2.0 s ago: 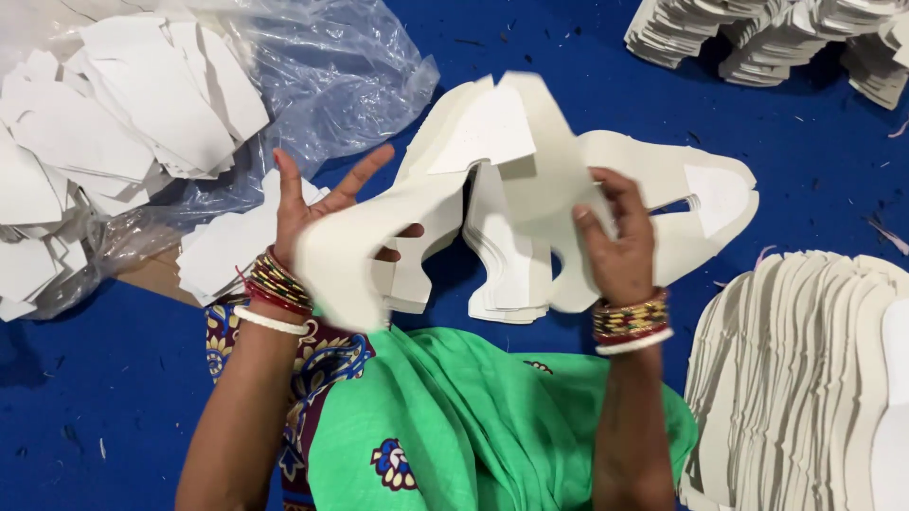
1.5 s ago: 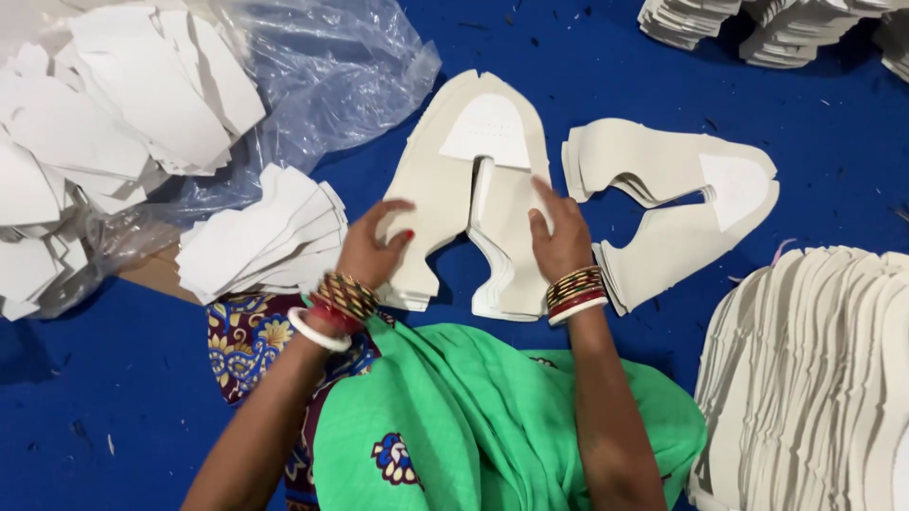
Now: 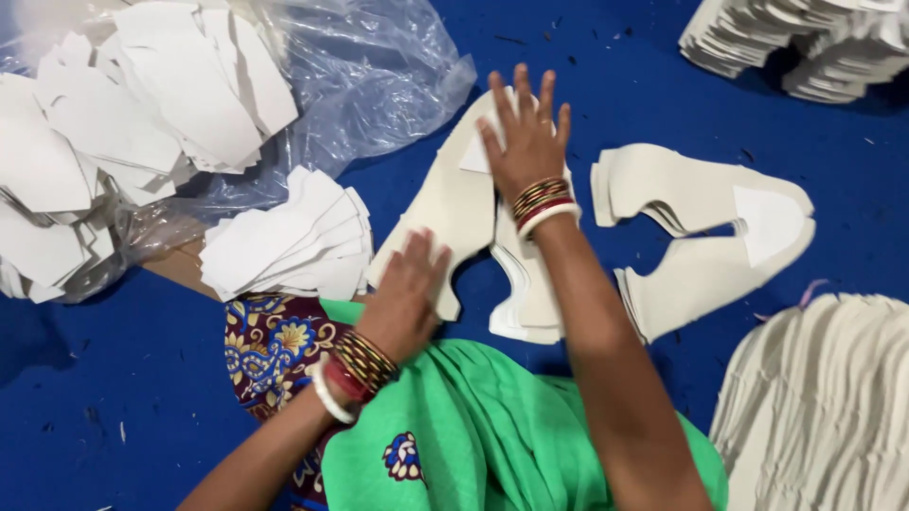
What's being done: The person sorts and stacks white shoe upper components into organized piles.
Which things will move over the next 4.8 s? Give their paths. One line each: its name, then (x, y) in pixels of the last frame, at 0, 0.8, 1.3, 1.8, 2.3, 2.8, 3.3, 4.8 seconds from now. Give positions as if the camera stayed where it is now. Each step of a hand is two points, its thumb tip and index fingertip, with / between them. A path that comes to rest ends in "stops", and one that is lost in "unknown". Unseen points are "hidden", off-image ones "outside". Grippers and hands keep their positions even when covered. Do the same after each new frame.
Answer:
white curved side lining piece: hidden hidden (255, 245) (174, 235) (417, 281) (594, 175) (540, 192) (536, 196)
left hand: (413, 298)/(433, 239) (321, 226)/(297, 196) (319, 231)/(286, 212) (208, 222)/(176, 214) (427, 334)/(443, 315) (504, 163)/(532, 130) (488, 149)/(512, 136) (504, 177)/(516, 134)
right hand: (480, 123)/(496, 76) (539, 189)/(561, 144) (537, 253)/(546, 223) (480, 279)/(476, 254) (486, 263)/(432, 251) (607, 185)/(604, 168) (554, 210)/(566, 189) (552, 204)/(564, 182)

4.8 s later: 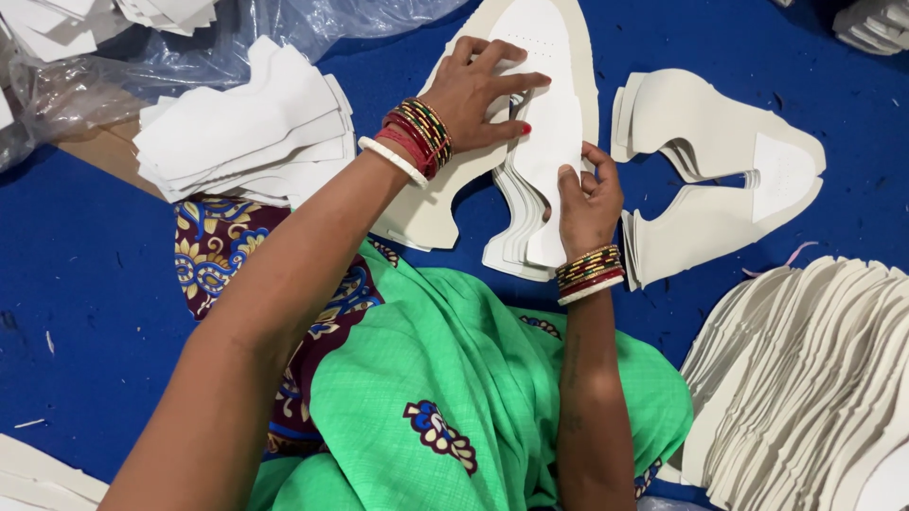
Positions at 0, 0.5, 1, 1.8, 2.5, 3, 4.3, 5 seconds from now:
white curved side lining piece: (550, 156) (543, 165) (540, 156) (539, 156) (534, 198) stops
left hand: (518, 127)/(543, 80) (509, 163)/(531, 81) (509, 153)/(527, 72) (512, 149)/(526, 71) (519, 173)/(550, 89) (454, 144)/(464, 78) (201, 0)/outside (260, 175)/(254, 126)
right hand: (563, 168)/(579, 146) (535, 238)/(578, 177) (541, 240)/(552, 209) (535, 236)/(538, 221) (506, 190)/(565, 131) (505, 154)/(554, 101) (504, 166)/(551, 115) (503, 161)/(549, 110)

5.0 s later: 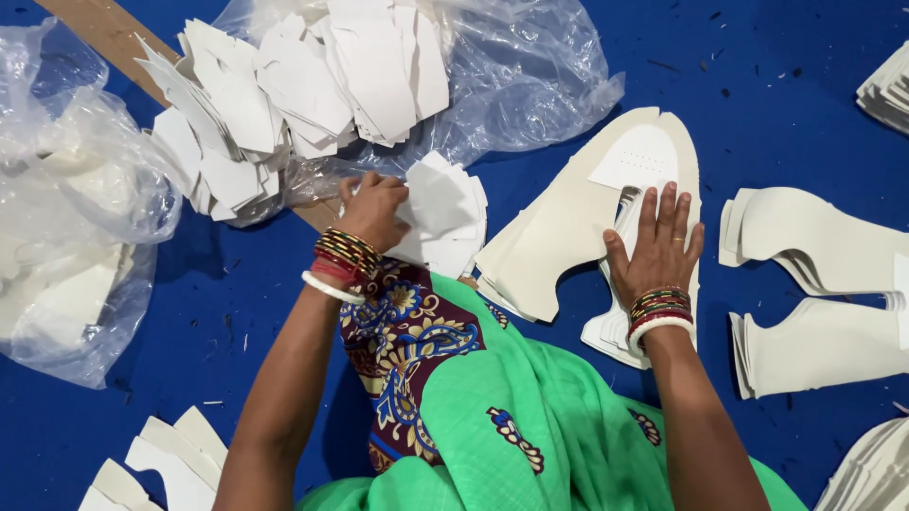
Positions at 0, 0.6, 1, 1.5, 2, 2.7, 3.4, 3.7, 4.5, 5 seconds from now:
white curved side lining piece: hidden hidden (412, 199) (345, 176) (346, 101) (489, 128) stops
white curved side lining piece: hidden hidden hidden hidden hidden hidden (393, 203) (397, 196) (473, 212) (529, 235)
left hand: (409, 237)/(410, 202) (421, 238)/(422, 180) (442, 234)/(433, 159) (339, 195)/(335, 176) (321, 116)/(322, 86) (424, 181)/(425, 161) (409, 212)/(412, 195) (408, 191)/(406, 179) (461, 250)/(434, 202) (521, 250)/(520, 193)
right hand: (607, 231)/(653, 190) (607, 229)/(654, 188) (607, 228)/(655, 187) (608, 227)/(655, 184) (608, 228)/(654, 188) (600, 226)/(644, 184) (601, 229)/(643, 186) (600, 228)/(642, 185) (565, 268)/(529, 243) (529, 273)/(526, 250)

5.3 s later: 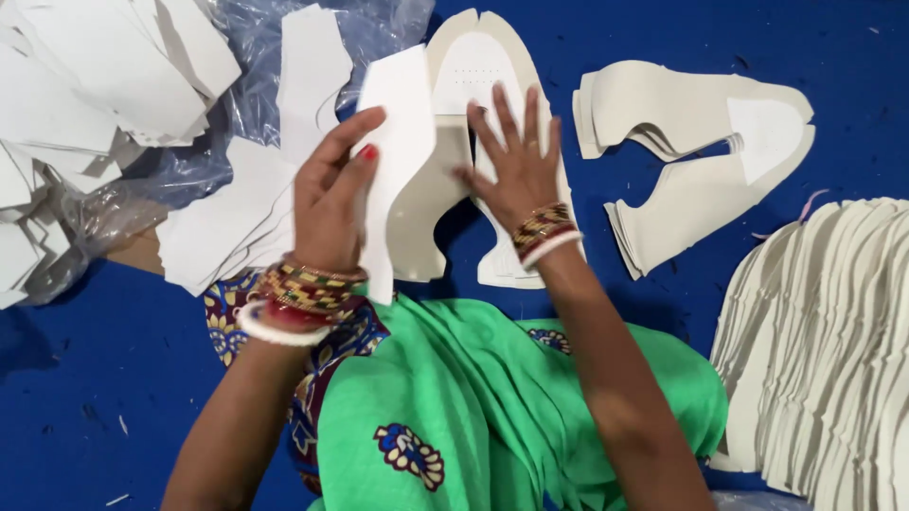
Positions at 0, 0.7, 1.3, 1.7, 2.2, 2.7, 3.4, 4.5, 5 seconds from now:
white curved side lining piece: (396, 156) (430, 180) (440, 174) (441, 173) (447, 174) (453, 173) (459, 175) (475, 182) (479, 184)
left hand: (371, 160)/(377, 121) (425, 176)/(420, 134) (427, 170)/(422, 133) (429, 177)/(422, 139) (433, 176)/(425, 140) (433, 177)/(425, 142) (437, 181)/(429, 145) (403, 258)/(407, 236) (411, 257)/(407, 240)
right hand: (455, 166)/(473, 107) (481, 167)/(500, 108) (480, 166)/(495, 106) (477, 166)/(495, 106) (477, 167)/(496, 109) (478, 168)/(498, 108) (478, 169)/(496, 107) (466, 160)/(465, 115) (464, 157)/(463, 111)

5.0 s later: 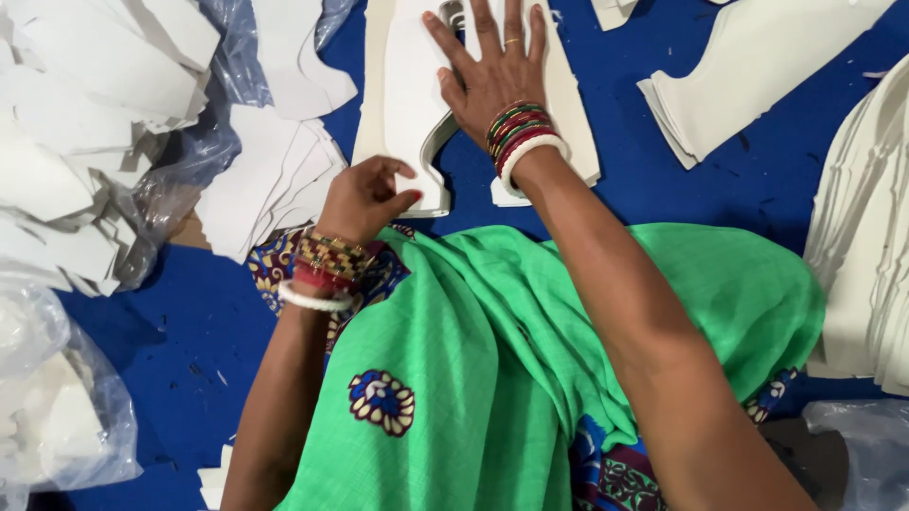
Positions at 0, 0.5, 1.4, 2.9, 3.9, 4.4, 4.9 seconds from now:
cream shoe upper with white toe patch: (741, 50) (741, 50) (741, 50) (419, 42) (392, 50) stops
white curved side lining piece: (412, 102) (369, 128) (369, 128) hidden hidden hidden hidden
left hand: (417, 197)/(410, 180) (405, 190)/(389, 171) (447, 95)/(422, 20) (385, 134)/(348, 100) (298, 201)/(255, 178) (321, 165)/(284, 147) (289, 172)/(279, 169)
right hand: (447, 66)/(429, 8) (436, 68)/(423, 7) (475, 63)/outside (518, 44)/(544, 7) (446, 63)/outside (444, 63)/outside (446, 53)/outside

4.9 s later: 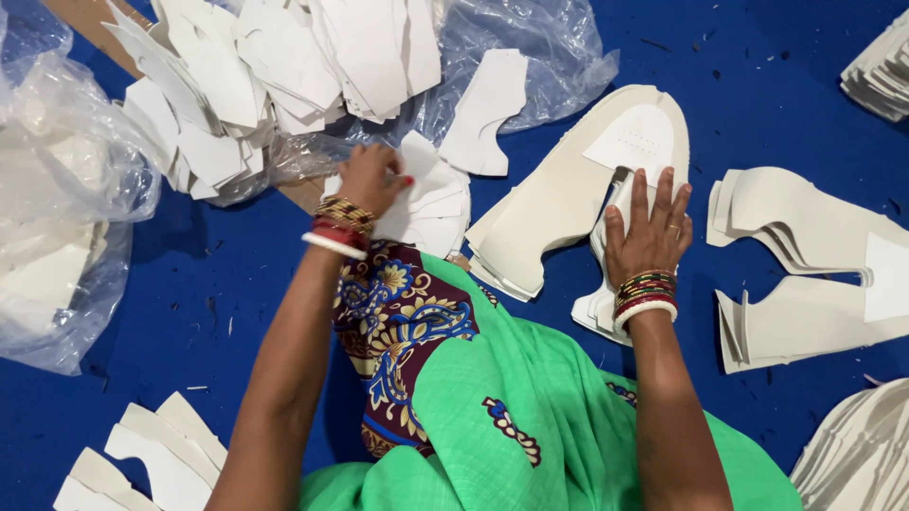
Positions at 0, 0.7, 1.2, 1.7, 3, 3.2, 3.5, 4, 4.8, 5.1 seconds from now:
white curved side lining piece: (381, 185) (372, 180) (691, 252) (646, 238) (643, 226) (638, 220) (638, 219) (640, 216) (621, 242) (621, 242)
left hand: (407, 183)/(398, 174) (396, 182)/(367, 175) (574, 232)/(621, 211) (597, 187)/(632, 167) (605, 223)/(633, 158) (607, 215)/(631, 148) (609, 215)/(634, 146) (611, 216)/(641, 150) (457, 142)/(458, 128) (402, 170)/(385, 152)
right hand: (612, 209)/(641, 171) (642, 214)/(609, 214) (695, 253)/(696, 239) (646, 247)/(669, 229) (617, 260)/(687, 204) (624, 298)/(677, 233) (630, 297)/(671, 236) (620, 285)/(659, 249) (595, 215)/(633, 175) (593, 214)/(629, 174)

